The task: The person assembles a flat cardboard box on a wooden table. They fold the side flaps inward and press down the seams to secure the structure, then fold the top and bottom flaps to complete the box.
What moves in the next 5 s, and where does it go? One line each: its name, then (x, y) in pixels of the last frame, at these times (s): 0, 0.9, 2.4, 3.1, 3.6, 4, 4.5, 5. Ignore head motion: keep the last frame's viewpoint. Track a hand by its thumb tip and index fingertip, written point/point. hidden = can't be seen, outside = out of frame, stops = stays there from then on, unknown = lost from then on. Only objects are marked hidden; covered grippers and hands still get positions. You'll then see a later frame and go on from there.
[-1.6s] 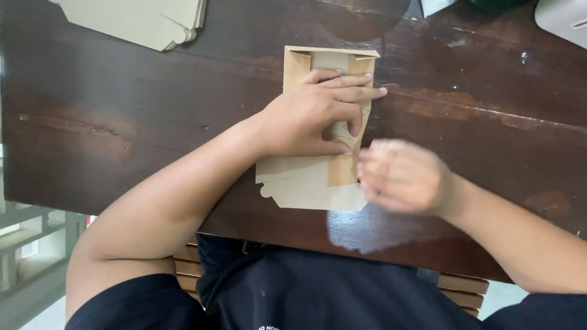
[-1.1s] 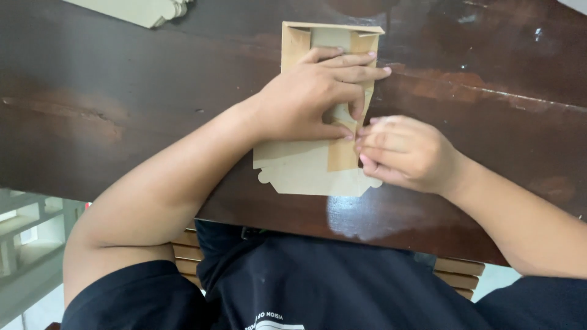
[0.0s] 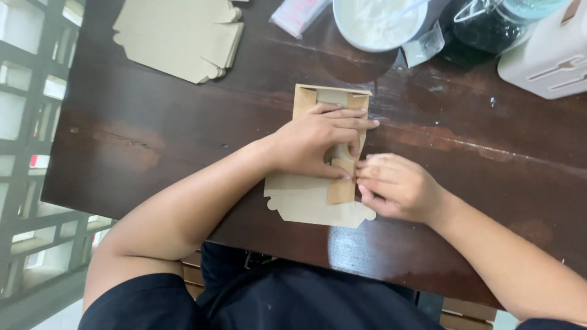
partly folded brown cardboard box: (325, 156) (325, 158) (326, 159) (325, 158) (326, 157) (326, 157) (326, 156) (306, 178)
left hand: (347, 179)/(350, 155) (345, 183)/(360, 153) (347, 182)/(361, 150) (347, 181)/(361, 149) (348, 179)/(362, 149) (348, 179)/(361, 150) (342, 179)/(354, 149) (318, 152)/(304, 116)
right hand: (356, 187)/(358, 183) (353, 205)/(353, 201) (356, 193)/(359, 192) (361, 179)/(367, 179) (360, 182)/(363, 184) (359, 192)/(363, 186) (378, 171)/(376, 168) (365, 198)/(365, 181)

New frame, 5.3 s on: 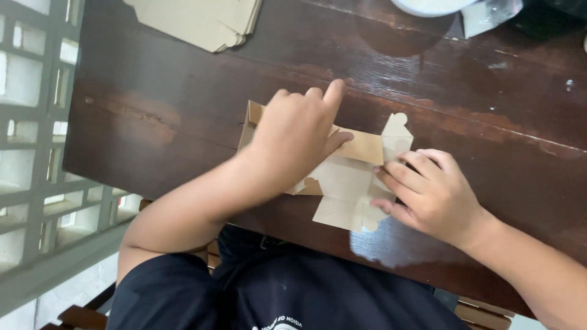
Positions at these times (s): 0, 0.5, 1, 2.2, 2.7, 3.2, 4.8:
partly folded brown cardboard box: (325, 161) (324, 170) (337, 166) (310, 159) (313, 153) (330, 130) (348, 130)
left hand: (352, 138)/(334, 84) (350, 93)/(354, 81) (365, 151)/(383, 126) (327, 148)/(339, 113) (323, 127)/(343, 93) (317, 107)/(319, 88) (370, 149)/(387, 84)
right hand: (368, 199)/(378, 172) (387, 165)/(387, 161) (411, 141)/(404, 140) (261, 216)/(279, 203) (272, 218)/(283, 200) (310, 202)/(306, 190) (385, 129)/(395, 115)

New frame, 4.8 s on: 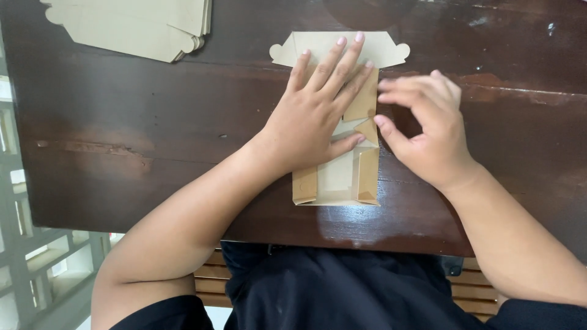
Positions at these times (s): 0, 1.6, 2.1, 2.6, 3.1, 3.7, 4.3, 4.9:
left hand: (364, 137)/(370, 65) (352, 187)/(390, 124) (350, 188)/(384, 117) (347, 196)/(379, 108) (351, 187)/(381, 111) (351, 189)/(378, 118) stops

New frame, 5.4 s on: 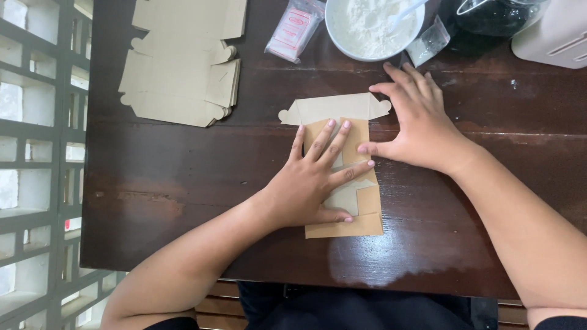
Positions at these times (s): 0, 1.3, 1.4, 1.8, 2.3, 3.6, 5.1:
right hand: (360, 152)/(372, 90) (355, 144)/(367, 108) (355, 154)/(361, 113) (357, 135)/(361, 110) (362, 155)/(360, 110) (358, 143)/(358, 106) (359, 149)/(359, 105)

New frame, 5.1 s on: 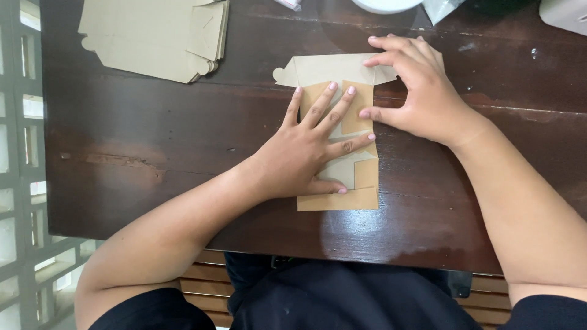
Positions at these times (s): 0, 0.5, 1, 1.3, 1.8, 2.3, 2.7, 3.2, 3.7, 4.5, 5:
left hand: (346, 191)/(374, 135) (346, 192)/(374, 135) (347, 192)/(373, 136) (347, 192)/(374, 135) (345, 193)/(373, 136) (344, 193)/(372, 134) (346, 192)/(372, 136) (346, 190)/(377, 130) (357, 174)/(361, 113) (356, 158)/(351, 100) (356, 158)/(352, 103)
right hand: (361, 116)/(366, 65) (359, 112)/(364, 72) (361, 96)/(367, 69) (361, 110)/(365, 72) (361, 107)/(376, 49) (359, 109)/(389, 41) (359, 112)/(389, 42) (360, 112)/(375, 66) (361, 107)/(376, 68) (363, 158)/(367, 116) (377, 127)/(370, 99)

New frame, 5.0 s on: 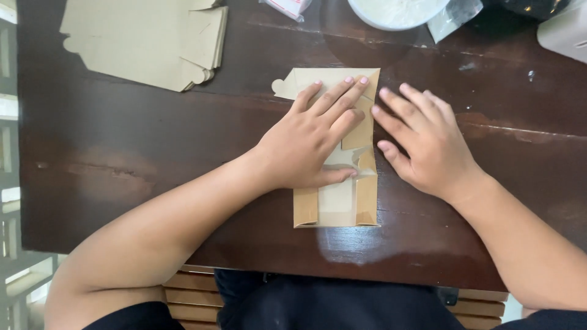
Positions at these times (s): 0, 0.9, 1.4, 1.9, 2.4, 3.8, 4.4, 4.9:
right hand: (380, 143)/(374, 114) (376, 155)/(372, 146) (380, 134)/(370, 115) (377, 151)/(366, 140) (371, 160)/(369, 148) (445, 99)/(417, 112) (379, 155)/(377, 154) (378, 139)/(375, 133)

